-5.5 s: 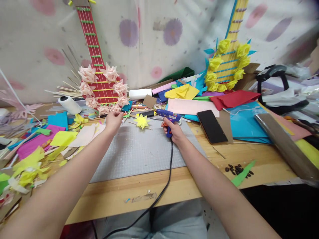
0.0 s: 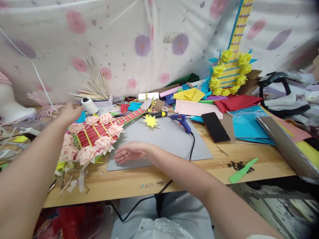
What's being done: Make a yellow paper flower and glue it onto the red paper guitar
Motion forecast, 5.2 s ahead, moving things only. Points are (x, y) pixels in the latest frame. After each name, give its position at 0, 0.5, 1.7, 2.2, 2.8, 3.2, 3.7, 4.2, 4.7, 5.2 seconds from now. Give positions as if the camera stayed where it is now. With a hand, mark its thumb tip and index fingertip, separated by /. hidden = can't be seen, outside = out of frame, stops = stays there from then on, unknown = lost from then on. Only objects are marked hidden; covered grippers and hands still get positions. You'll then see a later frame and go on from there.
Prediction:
blue hot glue gun: (181, 120) (181, 120) (181, 119) (181, 119) (183, 118) (187, 115) (161, 118) (156, 116) (157, 124) (155, 130)
red paper guitar with pink roses: (97, 133) (97, 132) (79, 141) stops
yellow paper flower: (151, 121) (151, 121) (151, 121) (151, 121) (153, 118) (145, 126) (145, 131) (147, 129) (130, 129) (134, 131)
left hand: (88, 108)/(82, 105) (142, 123)/(143, 115) (127, 124)/(123, 117) (135, 124)/(133, 114) (150, 118)/(150, 118) (139, 126)/(141, 125) (139, 129)/(139, 128) (133, 126)/(144, 128) (126, 126)/(132, 123) (131, 128)/(134, 125)
right hand: (115, 151)/(116, 154) (181, 134)/(180, 137) (178, 124)/(181, 123) (179, 123)/(182, 123) (181, 123)/(182, 123) (181, 120)/(183, 119) (152, 127)/(158, 121) (149, 126)/(153, 121) (154, 132)/(156, 130) (151, 134)/(155, 137)

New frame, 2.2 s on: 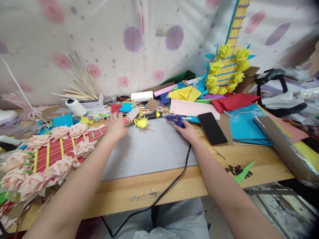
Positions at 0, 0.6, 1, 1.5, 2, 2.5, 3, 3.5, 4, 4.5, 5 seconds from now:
blue hot glue gun: (176, 120) (178, 120) (182, 116) (154, 120) (148, 118) (150, 128) (147, 134) stops
yellow paper flower: (142, 122) (146, 121) (137, 129) (136, 135) (139, 134) (120, 134) (125, 136) stops
left hand: (127, 127)/(124, 116) (142, 120)/(142, 121) (130, 130)/(132, 129) (130, 134)/(131, 132) (123, 131)/(136, 133) (116, 131)/(122, 127) (121, 133)/(124, 129) (121, 132)/(124, 129) stops
right hand: (174, 125)/(177, 125) (175, 125)/(177, 125) (175, 122)/(178, 121) (143, 132)/(151, 124) (141, 130)/(145, 124) (146, 137)/(148, 134) (143, 140)/(147, 142) stops

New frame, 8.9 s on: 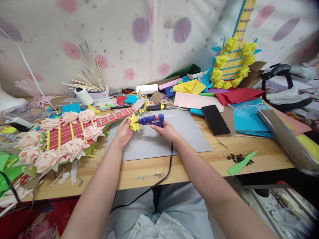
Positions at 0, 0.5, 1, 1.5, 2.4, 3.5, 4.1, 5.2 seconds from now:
blue hot glue gun: (154, 120) (155, 119) (169, 113) (177, 110) (179, 110) (178, 110) stops
yellow paper flower: (134, 122) (135, 122) (130, 120) (131, 99) (140, 101) stops
left hand: (132, 119)/(133, 117) (132, 119)/(133, 117) (125, 117)/(127, 116) (134, 99)/(128, 94) (142, 102)/(136, 95) (137, 109)/(136, 96) (135, 108)/(136, 96) (134, 110)/(137, 97)
right hand: (151, 125)/(152, 127) (151, 124)/(153, 126) (164, 114)/(162, 120) (174, 112)/(175, 115) (175, 112)/(176, 116) (174, 113)/(175, 117) stops

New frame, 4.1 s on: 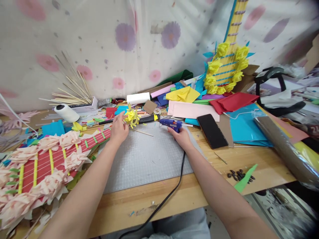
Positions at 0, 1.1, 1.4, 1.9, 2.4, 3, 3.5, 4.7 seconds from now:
red paper guitar with pink roses: (57, 158) (57, 158) (57, 158) (57, 158) (57, 158) (57, 158) (57, 158) (43, 153)
left hand: (125, 124)/(126, 111) (124, 127)/(127, 112) (124, 127)/(126, 113) (124, 128)/(127, 114) (122, 129)/(128, 115) (123, 130)/(128, 117) (120, 125)/(124, 109) (104, 133)/(105, 125)

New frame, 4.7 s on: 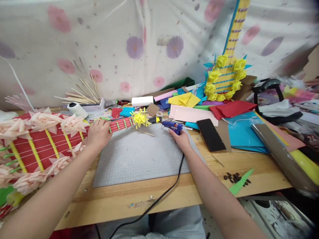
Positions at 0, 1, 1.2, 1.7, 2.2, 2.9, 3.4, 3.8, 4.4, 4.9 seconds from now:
red paper guitar with pink roses: (55, 144) (61, 149) (69, 149) (93, 126) (105, 130) (111, 132) (126, 132) (131, 101) (124, 91) (126, 93)
yellow paper flower: (140, 119) (141, 108) (143, 103) (95, 23) (93, 36) (82, 34) (113, 62) (133, 23) (125, 23) (129, 25)
left hand: (110, 130)/(111, 123) (117, 128)/(113, 124) (123, 126)/(118, 122) (110, 88)/(91, 85) (114, 88)/(96, 84) (116, 88)/(97, 81) (111, 89)/(104, 91) (99, 125)/(99, 129) (96, 133)/(98, 136) (91, 132)/(94, 140)
right hand: (169, 130)/(171, 132) (172, 130)/(175, 131) (173, 130)/(176, 131) (174, 130)/(177, 130) (181, 127)/(191, 126) (133, 122)/(133, 121) (145, 122)/(146, 122) (149, 97)/(148, 97) (144, 89)/(142, 90) (144, 93)/(147, 91)

